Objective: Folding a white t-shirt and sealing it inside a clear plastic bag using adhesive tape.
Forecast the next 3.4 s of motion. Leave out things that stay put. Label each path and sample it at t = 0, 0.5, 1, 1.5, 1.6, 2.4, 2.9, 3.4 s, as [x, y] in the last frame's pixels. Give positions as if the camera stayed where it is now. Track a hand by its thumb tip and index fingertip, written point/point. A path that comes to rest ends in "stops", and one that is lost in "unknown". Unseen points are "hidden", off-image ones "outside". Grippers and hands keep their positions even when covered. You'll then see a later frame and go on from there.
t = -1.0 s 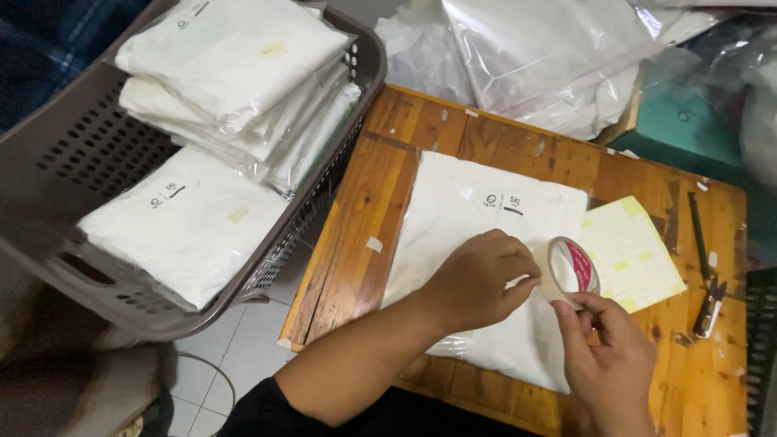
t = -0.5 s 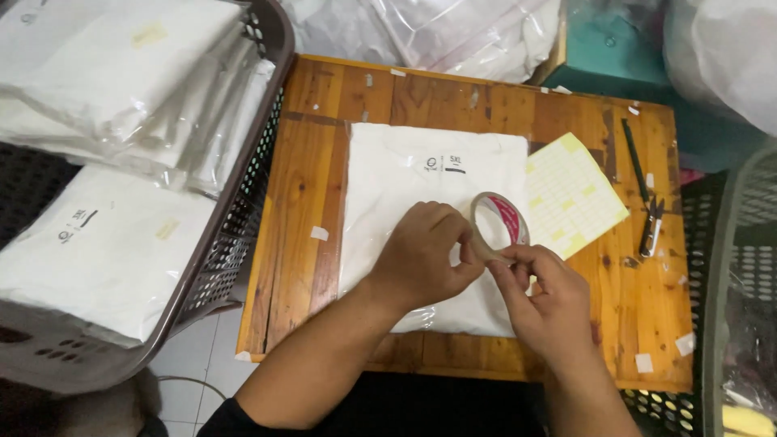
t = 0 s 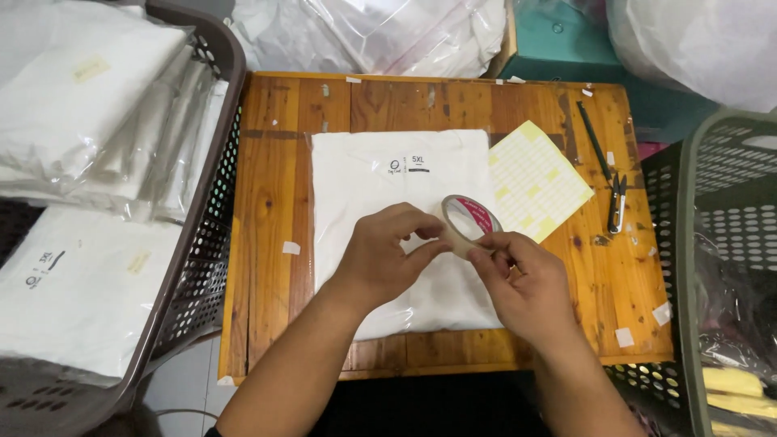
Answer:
roll of adhesive tape: [470, 226] [466, 228] [470, 226] [465, 230] [462, 231] [453, 240] [463, 241] [456, 238]
left hand: [446, 239]/[443, 229] [435, 245]/[438, 229] [461, 249]/[454, 231] [452, 232]/[451, 237] [449, 231]/[449, 236] [422, 219]/[425, 223] [421, 217]/[428, 225] [422, 220]/[422, 231]
right hand: [475, 252]/[480, 246] [469, 262]/[469, 256] [474, 258]/[479, 253] [468, 259]/[471, 255] [467, 259]/[471, 254] [474, 261]/[474, 258] [476, 269]/[480, 256] [481, 269]/[474, 243]

